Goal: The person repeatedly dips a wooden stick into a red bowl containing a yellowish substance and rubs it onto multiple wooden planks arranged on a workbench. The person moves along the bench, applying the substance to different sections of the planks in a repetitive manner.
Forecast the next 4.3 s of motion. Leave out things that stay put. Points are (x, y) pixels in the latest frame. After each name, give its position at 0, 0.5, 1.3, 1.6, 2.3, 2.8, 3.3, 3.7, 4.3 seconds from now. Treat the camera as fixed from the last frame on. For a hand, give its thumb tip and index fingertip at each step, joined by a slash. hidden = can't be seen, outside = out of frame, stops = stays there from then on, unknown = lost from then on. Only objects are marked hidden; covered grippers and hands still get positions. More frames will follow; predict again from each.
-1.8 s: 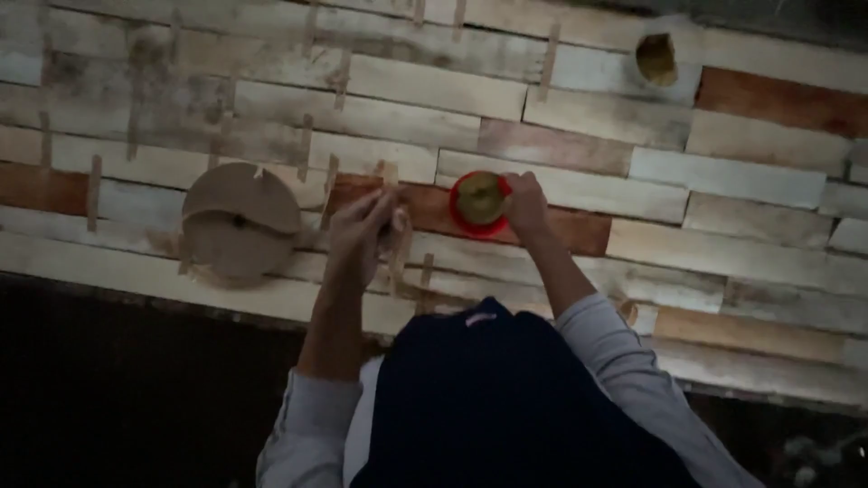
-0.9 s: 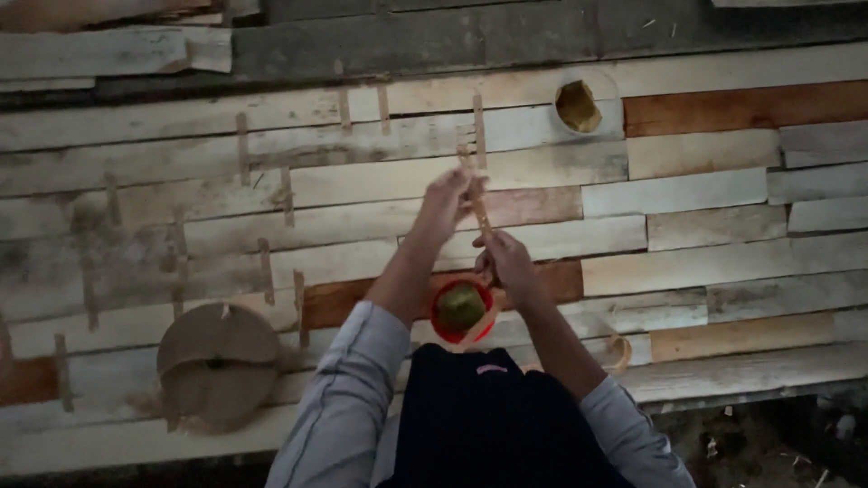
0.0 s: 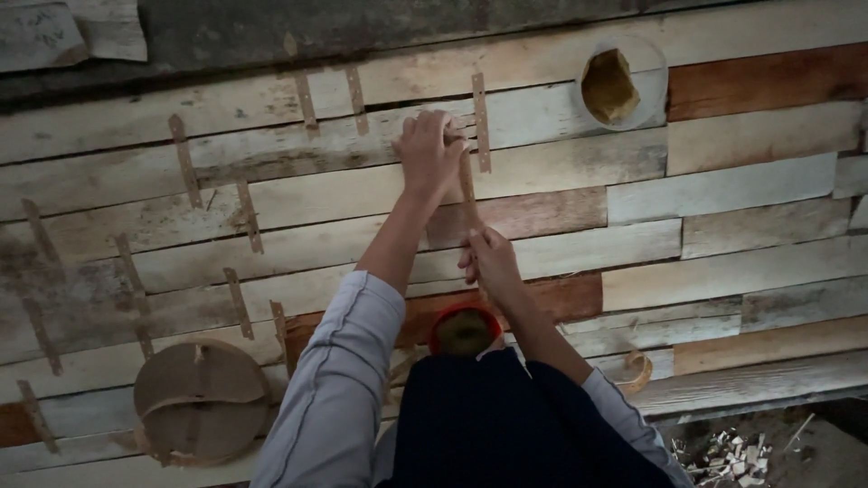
long brown paper tape strip: (469, 197) (472, 211) (470, 205) (459, 243) (493, 236) (491, 238) (497, 202) (501, 301) (480, 321)
left hand: (461, 145)/(448, 129) (468, 172)/(474, 144) (487, 219)/(472, 146) (482, 219)/(474, 144) (474, 218)/(461, 136) (474, 217)/(461, 134) (461, 191)/(459, 162) (487, 335)/(498, 326) (447, 375)/(454, 380)
right hand: (473, 231)/(463, 241) (473, 230)/(463, 243) (473, 229)/(462, 246) (446, 256)/(450, 260) (454, 130)/(505, 108) (454, 178)/(509, 118) (491, 213)/(504, 207) (507, 264)/(516, 264) (466, 384)/(436, 369)

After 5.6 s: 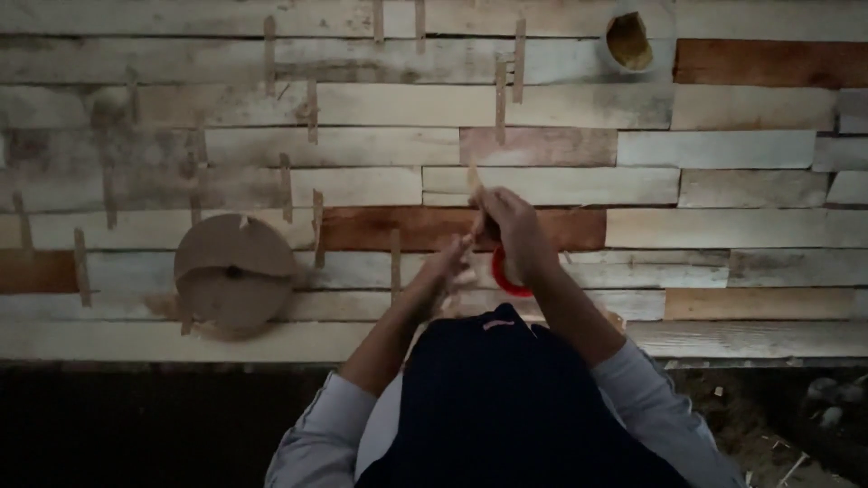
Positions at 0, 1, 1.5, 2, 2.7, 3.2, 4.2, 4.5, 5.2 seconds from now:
long brown paper tape strip: (476, 203) (460, 164) (459, 162) (461, 169) (459, 181) (423, 211) (501, 175) (494, 209) (516, 259)
left hand: (460, 232)/(473, 232) (454, 112)/(454, 108) (458, 109)/(450, 95) (463, 125)/(465, 107) (466, 170)/(465, 116) (464, 174)/(464, 113) (494, 144)/(494, 156) (505, 170)/(502, 171) (494, 250)/(493, 247)
right hand: (482, 191)/(473, 215) (462, 195)/(453, 208) (462, 195)/(455, 206) (463, 197)/(457, 208) (460, 199)/(454, 209) (411, 221)/(417, 220) (497, 200)/(493, 194) (493, 220)/(494, 219) (520, 284)/(525, 256)

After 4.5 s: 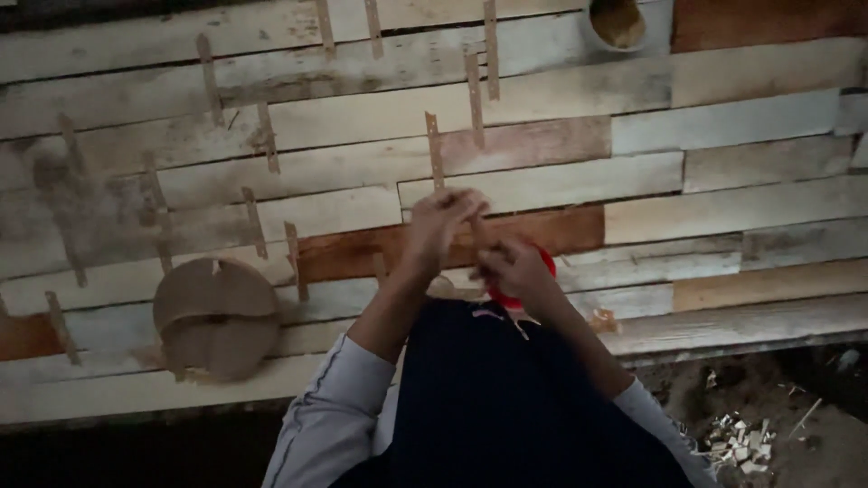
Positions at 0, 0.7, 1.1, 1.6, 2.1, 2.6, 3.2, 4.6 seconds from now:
long brown paper tape strip: (479, 237) (511, 279) (476, 280) (427, 273) (398, 217) (393, 213) (398, 221) (424, 234)
left hand: (487, 194)/(484, 192) (485, 271)/(485, 265) (426, 275)/(428, 268) (390, 250)/(393, 236) (389, 170)/(385, 167) (384, 164)/(381, 151) (397, 185)/(394, 154) (407, 238)/(393, 165)
right hand: (477, 253)/(480, 247) (516, 305)/(519, 278) (500, 308)/(515, 280) (451, 296)/(448, 301) (399, 250)/(396, 259) (395, 242)/(394, 252) (395, 241)/(396, 253) (387, 205)/(430, 168)

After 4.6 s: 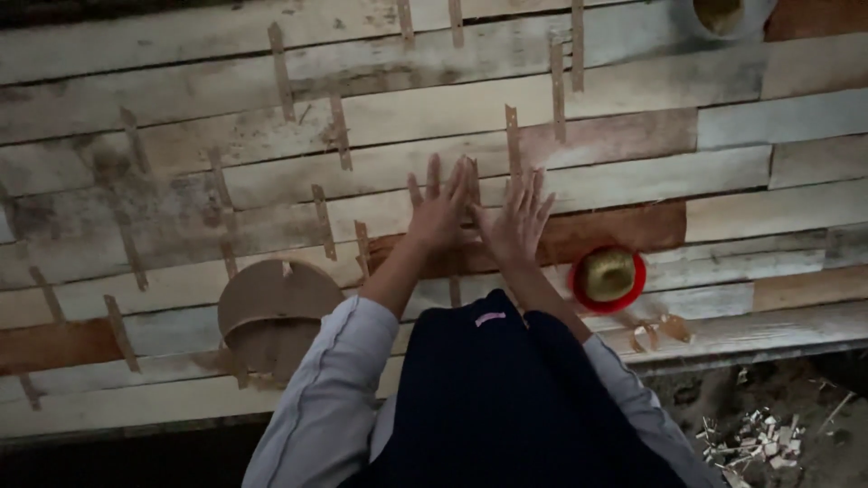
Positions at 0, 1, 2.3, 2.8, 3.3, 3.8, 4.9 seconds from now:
long brown paper tape strip: (509, 237) (551, 256) (615, 326) (617, 356) (697, 317) (740, 218) (708, 168)
left hand: (483, 241)/(472, 165) (479, 205)/(482, 173) (608, 377)/(615, 385) (660, 420)/(655, 386) (670, 312)/(681, 296) (753, 148)/(739, 139) (698, 99)/(688, 92)
right hand: (468, 207)/(517, 169) (481, 264)/(495, 245) (597, 331)/(596, 294) (650, 334)/(612, 328) (735, 366)/(714, 363) (747, 275)/(729, 277) (720, 219)/(702, 228)

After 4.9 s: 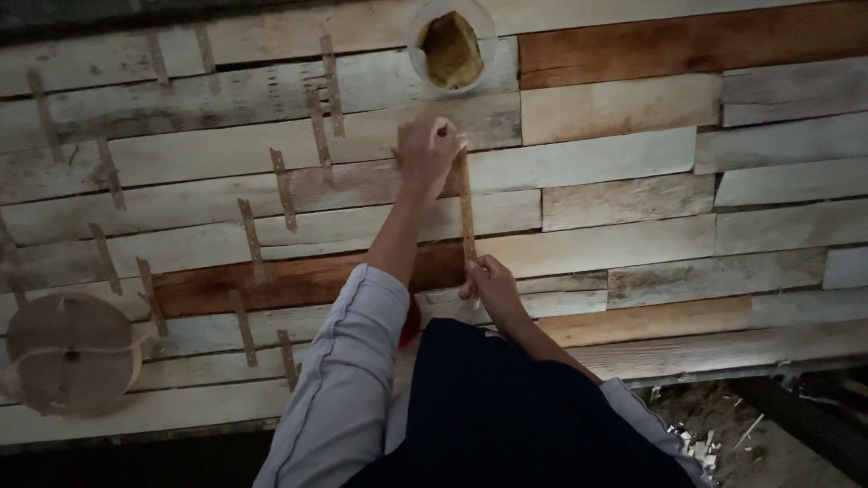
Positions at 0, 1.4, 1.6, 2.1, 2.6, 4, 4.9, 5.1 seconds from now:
long brown paper tape strip: (467, 210) (470, 233) (459, 247) (512, 166) (500, 100) (472, 288) (402, 298) (378, 322)
left hand: (457, 142)/(449, 135) (475, 212)/(475, 149) (472, 211)/(474, 148) (475, 218)/(465, 146) (476, 216)/(459, 139) (462, 233)/(457, 220) (327, 285)/(326, 274) (322, 334)/(326, 322)
right hand: (470, 263)/(464, 269) (470, 262)/(465, 271) (447, 265)/(453, 265) (472, 193)/(509, 166) (465, 140)/(506, 119) (484, 332)/(483, 323) (502, 347)/(500, 328) (581, 308)/(598, 274)

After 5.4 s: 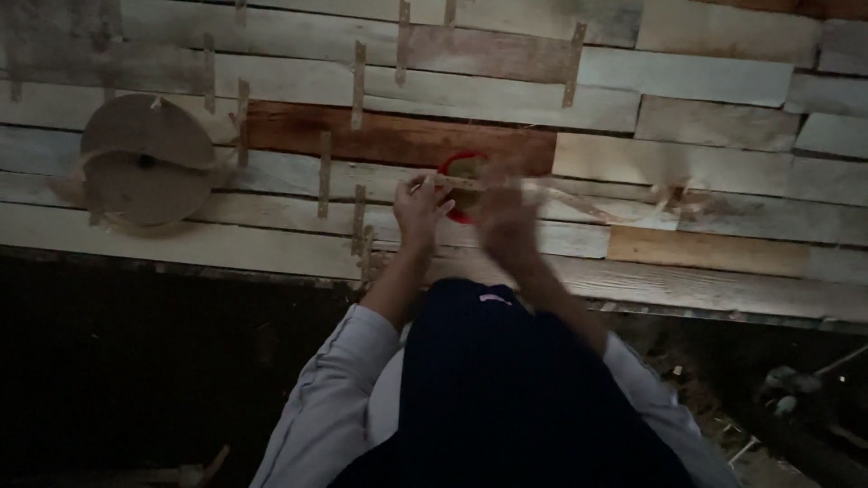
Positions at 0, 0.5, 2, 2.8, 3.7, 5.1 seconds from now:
long brown paper tape strip: (468, 184) (429, 188) (564, 159) (560, 173) (556, 188) (652, 139)
left hand: (429, 177)/(423, 178) (349, 145)/(353, 149) (567, 110)/(564, 106) (569, 135)/(577, 112) (567, 181)/(575, 119) (563, 184)/(563, 110)
right hand: (464, 208)/(469, 182) (449, 206)/(469, 167) (569, 197)/(555, 209) (559, 199)/(547, 213) (552, 199)/(544, 217) (559, 119)/(601, 115)

